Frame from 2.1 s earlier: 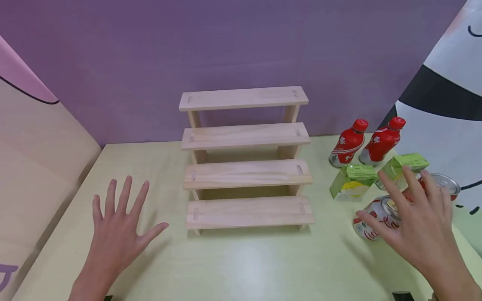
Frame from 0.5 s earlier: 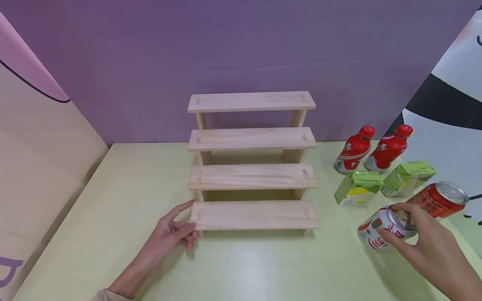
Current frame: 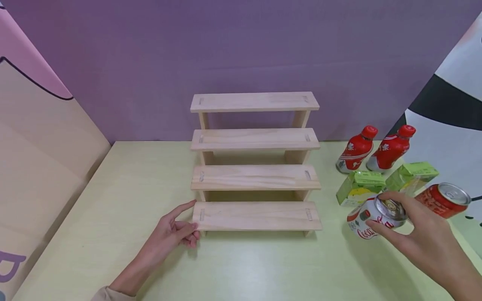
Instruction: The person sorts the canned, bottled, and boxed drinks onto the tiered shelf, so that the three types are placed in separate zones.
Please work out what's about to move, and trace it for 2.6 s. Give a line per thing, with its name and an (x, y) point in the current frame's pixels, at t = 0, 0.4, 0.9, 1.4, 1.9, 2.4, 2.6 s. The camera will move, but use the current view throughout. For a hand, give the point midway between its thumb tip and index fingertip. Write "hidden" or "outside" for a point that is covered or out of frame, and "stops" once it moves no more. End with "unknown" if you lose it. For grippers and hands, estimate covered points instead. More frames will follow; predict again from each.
white Coca-Cola can: (375, 217) (366, 201) (353, 185) (334, 169) (306, 148) (274, 123) hidden
right hand: (375, 210) (368, 196) (358, 183) (339, 167) (310, 143) (277, 115) unknown

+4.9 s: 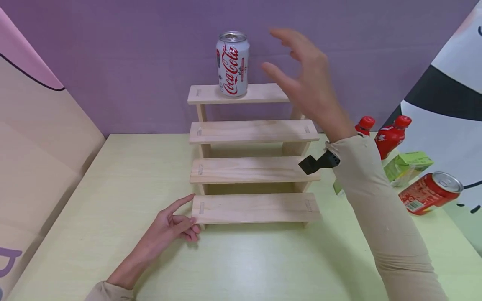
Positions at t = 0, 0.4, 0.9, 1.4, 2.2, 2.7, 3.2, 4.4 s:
right hand: (275, 52) (295, 70) (318, 96) (329, 120) (352, 137) (365, 152) (395, 166) (445, 180)

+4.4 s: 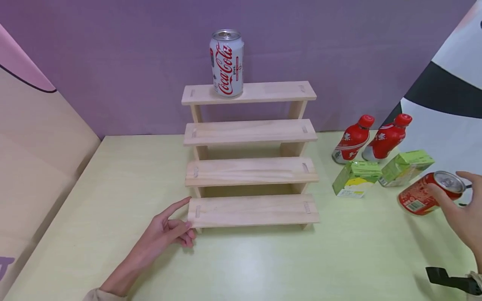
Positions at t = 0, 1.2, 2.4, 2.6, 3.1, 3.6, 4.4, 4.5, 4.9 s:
red soda can: (430, 193) (438, 198) (447, 171) (439, 165) (424, 148) (408, 131) (366, 104) (361, 101) (336, 86)
right hand: (446, 180) (439, 181) (441, 154) (436, 150) (418, 133) (399, 114) (364, 90) (358, 86) (338, 69)

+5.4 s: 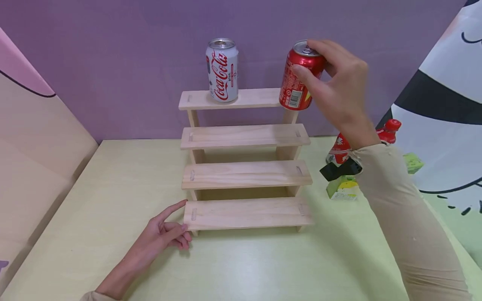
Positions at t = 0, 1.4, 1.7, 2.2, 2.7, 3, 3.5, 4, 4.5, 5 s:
red soda can: (301, 76) (276, 70) stops
right hand: (309, 59) (281, 52) (281, 53) (291, 58) (302, 81) (305, 95) (316, 116) (330, 135) (346, 150) (354, 156)

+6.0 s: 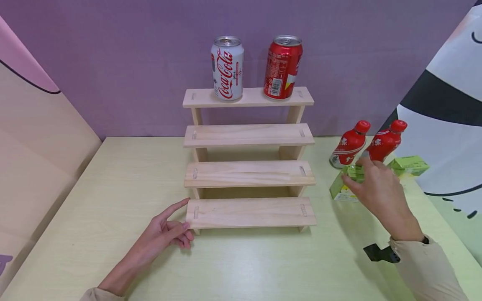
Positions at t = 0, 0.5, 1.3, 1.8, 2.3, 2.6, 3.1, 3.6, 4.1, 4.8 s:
green juice carton: (349, 184) (351, 184) (353, 185) (350, 178) (349, 171) (350, 165) (350, 154) (336, 147) (298, 138) (265, 124)
right hand: (355, 172) (356, 172) (356, 172) (357, 164) (356, 159) (357, 154) (357, 141) (345, 134) (307, 122) (272, 103)

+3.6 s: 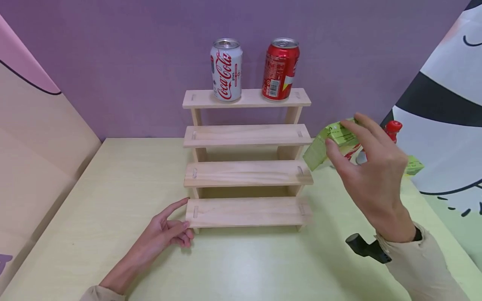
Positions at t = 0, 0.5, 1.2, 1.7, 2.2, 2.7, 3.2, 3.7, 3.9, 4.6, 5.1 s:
green juice carton: (329, 145) (295, 137) (264, 124) (252, 119) (241, 115) (228, 116) stops
right hand: (340, 133) (304, 122) (270, 103) (257, 100) (245, 97) (229, 102) (232, 106) (247, 107) (256, 111) (283, 127) (310, 138)

